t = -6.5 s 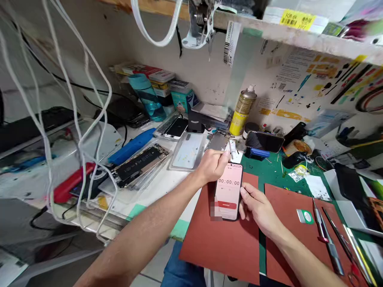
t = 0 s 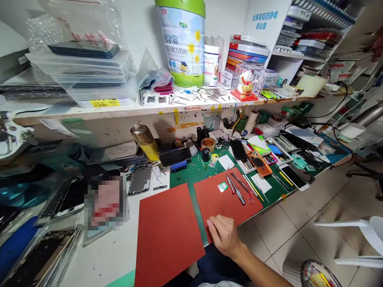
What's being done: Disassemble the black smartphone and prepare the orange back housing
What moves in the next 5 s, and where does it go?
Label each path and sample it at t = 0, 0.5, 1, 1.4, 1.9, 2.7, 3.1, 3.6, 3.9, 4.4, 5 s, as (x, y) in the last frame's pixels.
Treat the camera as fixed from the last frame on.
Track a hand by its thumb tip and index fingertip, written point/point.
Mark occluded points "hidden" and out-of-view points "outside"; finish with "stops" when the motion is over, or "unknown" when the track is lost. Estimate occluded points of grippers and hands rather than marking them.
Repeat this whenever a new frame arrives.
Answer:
black smartphone: hidden hidden (174, 271) (191, 246) (186, 229) (188, 231) (186, 231) (180, 230) (179, 229) (179, 230) (177, 235)
thin pry blade with green grip: (223, 187) (223, 187) (223, 187) (223, 187) (223, 187) (221, 187) (199, 202) (184, 210) (184, 210) (181, 211) (165, 221)
right hand: (211, 222)/(208, 229) (212, 223)/(207, 226) (191, 243)/(185, 213) (199, 209)/(197, 220) (196, 203)/(195, 216) (219, 187)/(223, 187) (201, 203)/(198, 203) (192, 211)/(184, 211) (192, 212)/(183, 212) (196, 211)/(182, 214) (182, 218)/(166, 222)

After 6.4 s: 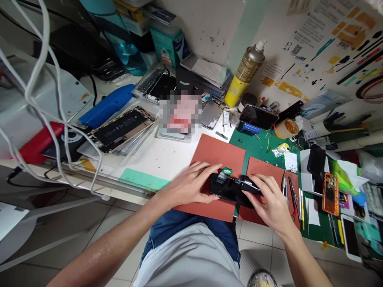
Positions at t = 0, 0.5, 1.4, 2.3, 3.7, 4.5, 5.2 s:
black smartphone: (231, 190) (231, 189) (232, 190) (229, 192) (221, 189) stops
small black dropper bottle: (250, 186) (245, 185) (265, 181) (272, 139) stops
right hand: (249, 190)/(247, 178) (247, 189)/(241, 173) (258, 186)/(264, 170) (260, 164)/(258, 166) (226, 172)/(221, 170) (229, 174)/(224, 173) (229, 175)/(223, 173)

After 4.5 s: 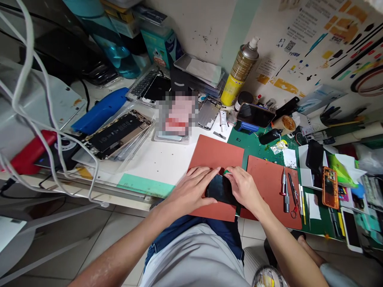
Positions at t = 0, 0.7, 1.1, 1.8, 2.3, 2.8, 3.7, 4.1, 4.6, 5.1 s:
thin pry blade with green grip: (227, 172) (227, 172) (223, 170) (223, 169) (228, 173) (231, 176) (237, 178) (240, 176) (239, 176) (241, 179)
right hand: (228, 174)/(223, 173) (228, 174)/(223, 173) (224, 173)/(218, 171) (224, 172)/(218, 169) (231, 176)/(225, 174) (234, 178)/(228, 177) (239, 180)/(234, 179) (241, 178)/(236, 177) (241, 178)/(235, 178) (244, 182)/(241, 177)

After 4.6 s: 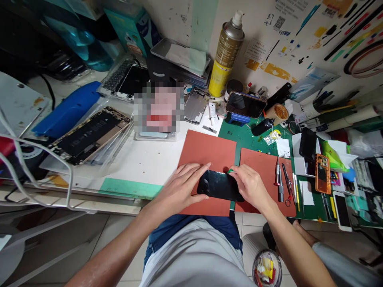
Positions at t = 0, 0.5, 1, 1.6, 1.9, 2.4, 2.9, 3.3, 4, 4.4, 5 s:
thin pry blade with green grip: (230, 171) (233, 174) (239, 174) (239, 174) (239, 174) (239, 174) (239, 174) (239, 174) (238, 176) (238, 175) (240, 172)
small black dropper bottle: (262, 127) (262, 127) (264, 126) (267, 193) (258, 186) (255, 183) (280, 178) (276, 124) (263, 127) stops
left hand: (207, 193)/(212, 164) (206, 192)/(211, 165) (206, 194)/(219, 168) (204, 194)/(224, 171) (207, 193)/(221, 167) (209, 194)/(221, 165) (206, 195)/(220, 170) (210, 195)/(217, 175) (217, 199)/(225, 172) stops
right hand: (233, 173)/(228, 173) (237, 177)/(233, 172) (256, 126)/(269, 120) (264, 198)/(266, 184) (259, 192)/(257, 177) (260, 190)/(254, 175) (270, 180)/(277, 168) (266, 126)/(276, 121) (240, 181)/(235, 175) (244, 179)/(234, 174) (240, 174)/(233, 172)

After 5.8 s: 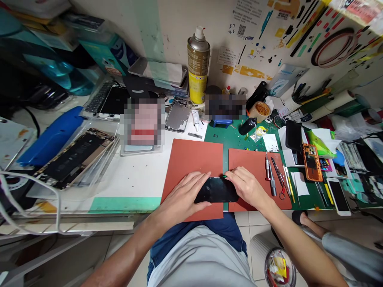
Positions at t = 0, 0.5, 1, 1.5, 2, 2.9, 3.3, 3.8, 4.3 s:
black smartphone: (215, 190) (216, 190) (216, 190) (214, 191) (203, 192) (208, 192) (210, 193) (213, 180) (216, 179)
thin pry blade with green grip: (224, 176) (228, 174) (228, 172) (226, 177) (198, 176) (208, 167) (221, 192) (221, 186) hidden
left hand: (208, 201)/(212, 173) (208, 201)/(212, 173) (208, 202)/(211, 173) (205, 206)/(206, 172) (192, 202)/(191, 172) (194, 202)/(198, 172) (195, 205)/(209, 166) (205, 199)/(213, 159) (218, 182)/(208, 163)
right hand: (231, 178)/(222, 177) (232, 176)/(226, 175) (231, 173)/(226, 174) (231, 179)/(224, 178) (203, 178)/(198, 177) (208, 167)/(211, 166) (221, 190)/(223, 190) (219, 188)/(218, 184) (217, 196)/(212, 193)

